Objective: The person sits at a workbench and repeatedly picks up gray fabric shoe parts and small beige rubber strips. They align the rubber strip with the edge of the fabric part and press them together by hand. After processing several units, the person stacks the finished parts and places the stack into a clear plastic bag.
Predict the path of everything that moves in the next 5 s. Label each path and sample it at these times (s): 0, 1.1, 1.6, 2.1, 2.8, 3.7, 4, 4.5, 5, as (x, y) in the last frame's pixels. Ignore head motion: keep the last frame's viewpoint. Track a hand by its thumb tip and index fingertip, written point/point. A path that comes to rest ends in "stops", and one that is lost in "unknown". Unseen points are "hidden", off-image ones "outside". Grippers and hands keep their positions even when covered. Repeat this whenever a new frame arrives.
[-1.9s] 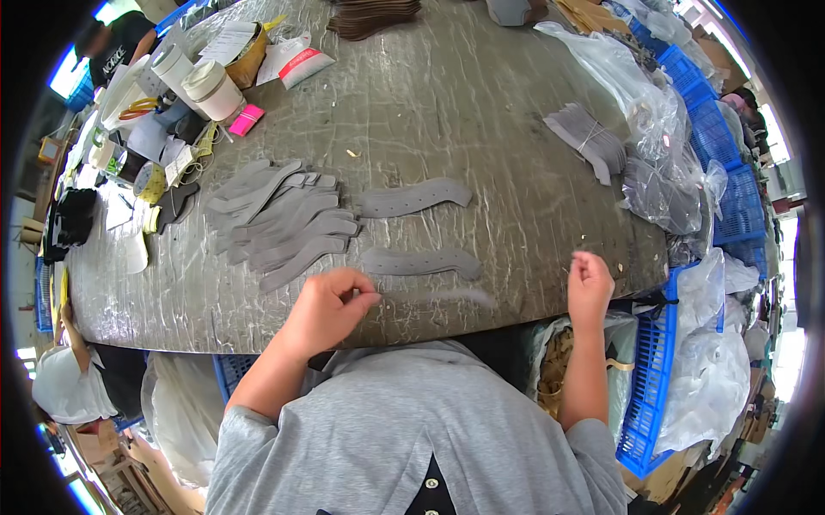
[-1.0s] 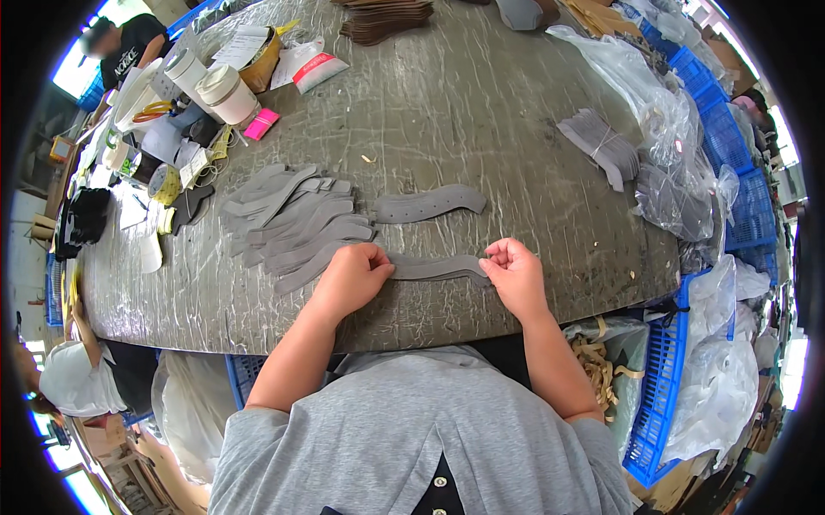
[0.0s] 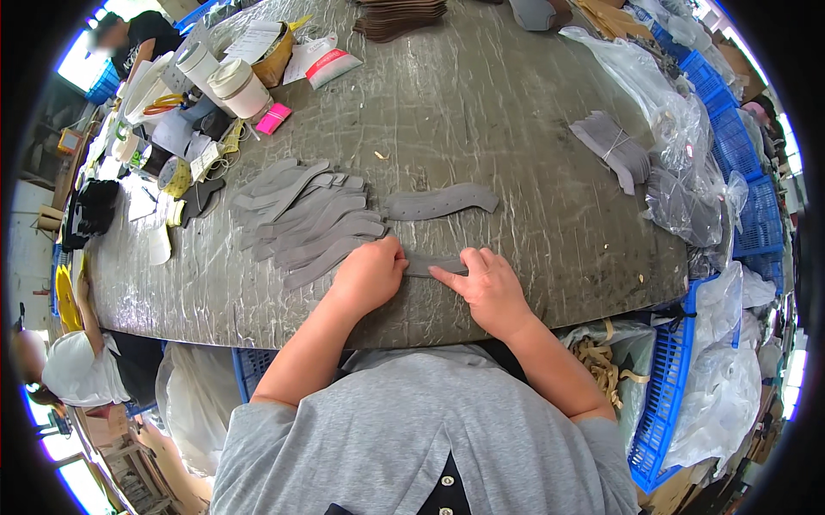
gray perforated fabric shoe part: (433, 265) (324, 255) stops
narrow gray adhesive strip: hidden (276, 318) (350, 307) (427, 311) (442, 292) (449, 285) (448, 286) stops
beige backing paper strips: hidden hidden hidden hidden (558, 286) (520, 301) (512, 299) hidden hidden
left hand: (402, 262)/(394, 259) (359, 266)/(343, 233) (471, 347)/(467, 251) (430, 271)/(441, 247) (381, 289)/(376, 278) (401, 286)/(397, 281) stops
right hand: (467, 284)/(434, 272) (464, 297)/(461, 277) (440, 303)/(439, 301) (463, 276)/(455, 270) (556, 256)/(561, 253) (497, 281)/(504, 280) (493, 280)/(501, 273) (492, 281)/(498, 274) (491, 297)/(476, 281)

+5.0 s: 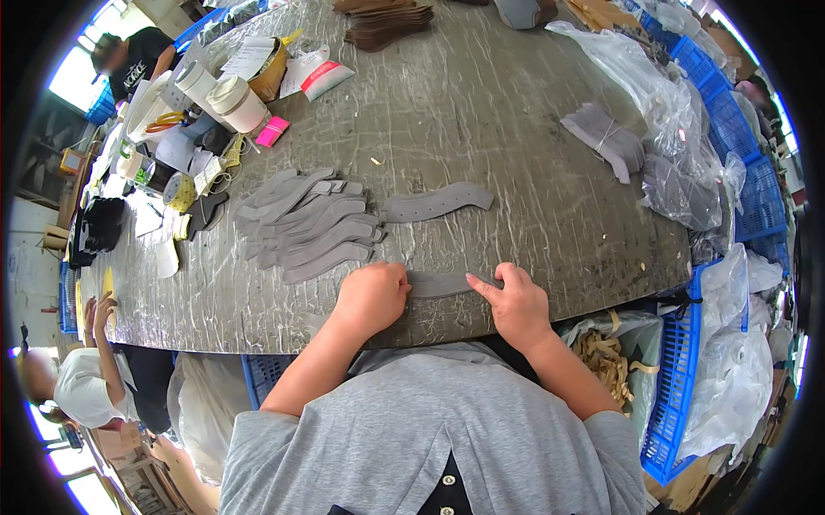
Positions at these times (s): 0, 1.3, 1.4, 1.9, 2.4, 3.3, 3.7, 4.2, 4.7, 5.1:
gray perforated fabric shoe part: (443, 282) (327, 265) (327, 265) (327, 265) (327, 265) (327, 265) (327, 265) hidden hidden hidden
narrow gray adhesive strip: hidden (349, 318) (353, 318) (418, 310) (401, 305) (415, 305) (406, 314) (394, 282) (439, 274) (442, 296)
beige backing paper strips: hidden hidden hidden (459, 332) (470, 337) (468, 337) (458, 319) (456, 310) (544, 254) (523, 313)
left hand: (403, 287)/(396, 286) (462, 348)/(447, 252) (458, 355)/(444, 250) (445, 317)/(434, 241) (417, 299)/(426, 265) (423, 313)/(437, 280) (422, 297)/(433, 266) (426, 289)/(438, 278) (379, 292)/(384, 290) (383, 292)/(379, 286)
right hand: (493, 294)/(476, 279) (431, 305)/(426, 302) (430, 305)/(425, 301) (427, 299)/(423, 300) (429, 289)/(424, 289) (435, 300)/(433, 302) (442, 288)/(442, 288) (458, 270)/(453, 274) (581, 222)/(580, 224) (496, 293)/(501, 277)

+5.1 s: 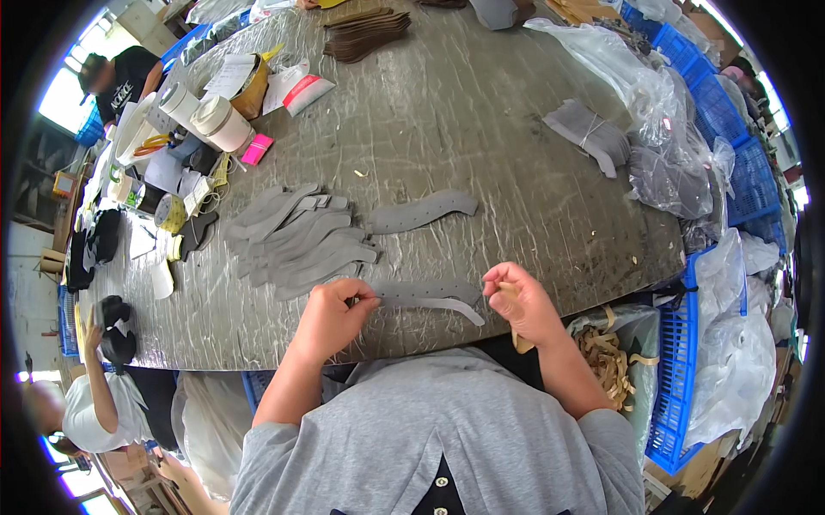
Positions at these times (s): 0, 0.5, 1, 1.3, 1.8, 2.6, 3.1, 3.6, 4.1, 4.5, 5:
narrow gray adhesive strip: (432, 304) (425, 291) (425, 291) (423, 291) (396, 277) hidden hidden hidden hidden hidden hidden
gray perforated fabric shoe part: (428, 291) (428, 291) (428, 291) (422, 289) (395, 274) (316, 282) (316, 282) (316, 282) hidden hidden hidden
narrow gray adhesive strip: hidden hidden hidden hidden hidden (346, 331) (347, 333) (408, 288) (357, 264) (380, 274) (401, 270)
beige backing paper strips: (514, 315) (491, 293) (484, 285) (484, 287) (484, 291) (471, 322) (461, 345) (453, 296) (515, 259) (518, 282) (612, 321)
narrow gray adhesive strip: hidden hidden hidden hidden hidden hidden hidden hidden (318, 339) (334, 342) (347, 347)
left hand: (374, 303)/(369, 297) (380, 290)/(374, 286) (380, 292)/(374, 288) (382, 291)/(375, 287) (343, 288)/(337, 285) (457, 343)/(424, 257) (440, 349)/(430, 261) (416, 300)/(412, 274) (299, 265)/(305, 250) (316, 263)/(329, 257) (333, 255)/(359, 267)
right hand: (485, 297)/(490, 280) (470, 286)/(477, 279) (468, 287)/(476, 278) (468, 291)/(463, 281) (464, 289)/(458, 273) (423, 312)/(423, 309) (416, 316)/(412, 313) (461, 274)/(456, 276) (550, 227)/(550, 226) (524, 248)/(537, 243) (611, 339)/(617, 336)

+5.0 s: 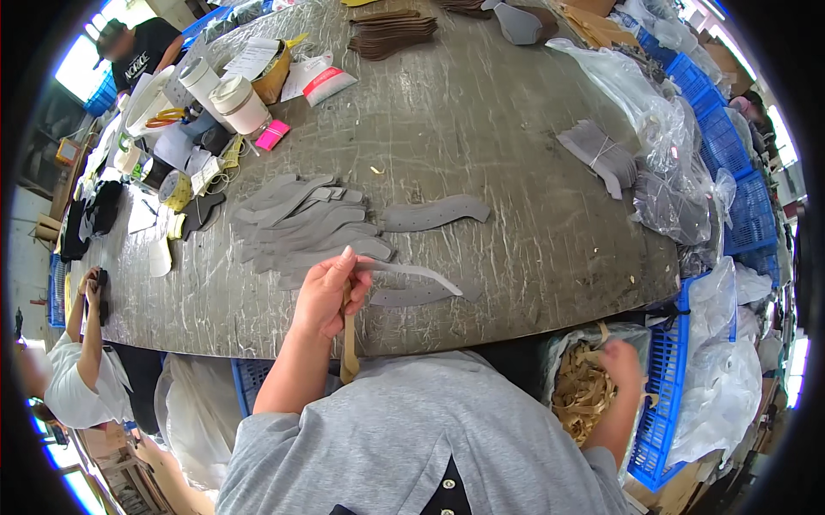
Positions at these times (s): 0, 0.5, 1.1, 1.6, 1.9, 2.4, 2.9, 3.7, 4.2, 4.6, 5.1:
narrow gray adhesive strip: (410, 269) (421, 273) (426, 293) (428, 294) (428, 294) (423, 295) (320, 273) hidden hidden hidden hidden
gray perforated fabric shoe part: (423, 295) (423, 295) (423, 295) (423, 295) (423, 295) (421, 291) (317, 270) (325, 273) stops
narrow gray adhesive strip: (349, 341) (347, 342) hidden hidden hidden hidden hidden (395, 319) (402, 321) (395, 326) (397, 326)
left hand: (345, 247)/(369, 262) (358, 259)/(370, 264) (379, 294)/(374, 290) (381, 296)/(377, 292) (381, 295)/(377, 292) (379, 294)/(376, 292) (272, 271)/(268, 265) (403, 306)/(401, 289) (415, 309)/(413, 301) (401, 313)/(398, 308) (408, 299)/(403, 297)
right hand: (603, 355)/(608, 352) (470, 283)/(477, 283) (474, 290)/(480, 272) (473, 292)/(479, 273) (473, 295)/(474, 276) (473, 304)/(457, 291) (405, 267)/(410, 252) (427, 288)/(425, 286) (420, 286)/(429, 279) (416, 289)/(420, 279) (411, 291)/(417, 280)

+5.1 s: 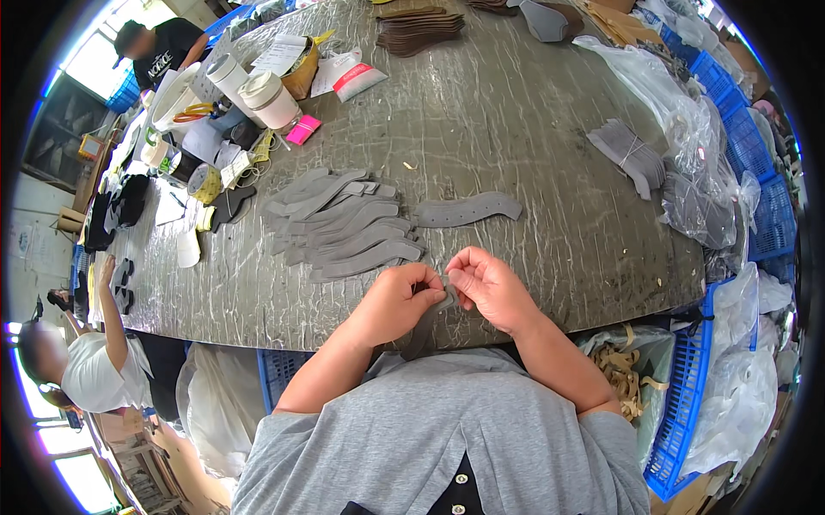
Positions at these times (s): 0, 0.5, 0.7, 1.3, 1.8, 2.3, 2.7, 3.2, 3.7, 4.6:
stack of gray perforated shoe parts: (469, 210) (469, 210) (469, 210) (460, 283) stops
narrow gray adhesive strip: (428, 322) (416, 329) (394, 286) (390, 298) (387, 310) (388, 313) (454, 291) (461, 273) (477, 287) (477, 287)
beige backing paper strips: hidden hidden hidden hidden hidden hidden hidden (504, 271) (551, 306) (537, 284)
left hand: (440, 295)/(435, 293) (439, 299)/(432, 297) (409, 277)/(406, 269) (438, 295)/(423, 256) (494, 354)/(490, 251) (488, 353)/(484, 252) (470, 283)/(472, 257) (463, 287)/(467, 275) (423, 295)/(416, 289) (435, 290)/(428, 285)
right hand: (443, 287)/(449, 277) (443, 286)/(451, 291) (454, 254)/(460, 248) (473, 319)/(471, 284) (462, 308)/(459, 302) (455, 307)/(454, 308) (475, 291)/(469, 297) (516, 261)/(516, 268) (529, 297)/(536, 276) (518, 285)/(525, 279)

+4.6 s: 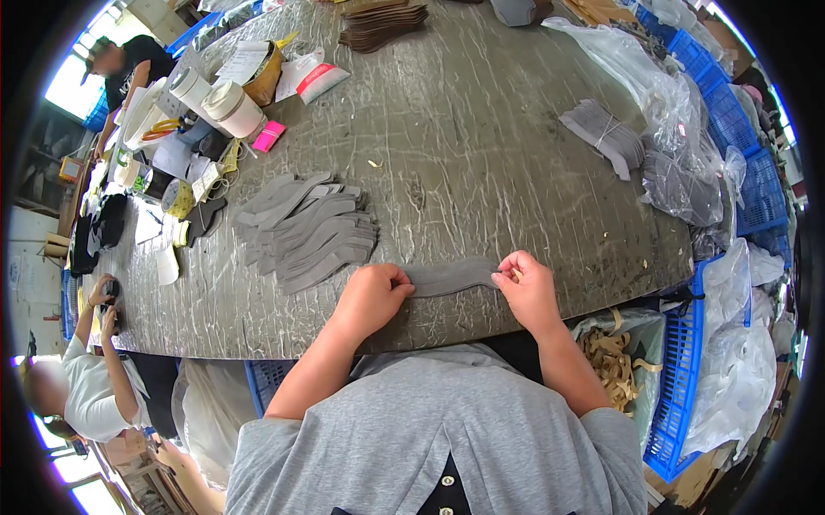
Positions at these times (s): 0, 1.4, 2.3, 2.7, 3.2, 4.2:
narrow gray adhesive strip: hidden hidden (424, 305) (431, 275) (439, 285) (446, 279)
narrow gray adhesive strip: hidden hidden (430, 327) (418, 330) (412, 319) (425, 314)
beige backing paper strips: (514, 274) (451, 297) (480, 263) (495, 271) (523, 305) (512, 270)
left hand: (409, 288)/(402, 284) (399, 315)/(361, 244) (409, 270)/(414, 248) (397, 291)/(393, 284) (379, 295)/(376, 293) (398, 286)/(394, 282)
right hand: (494, 277)/(502, 270) (432, 300)/(429, 292) (461, 261)/(449, 262) (508, 242)/(505, 246) (497, 290)/(505, 271) (495, 271)/(500, 264)

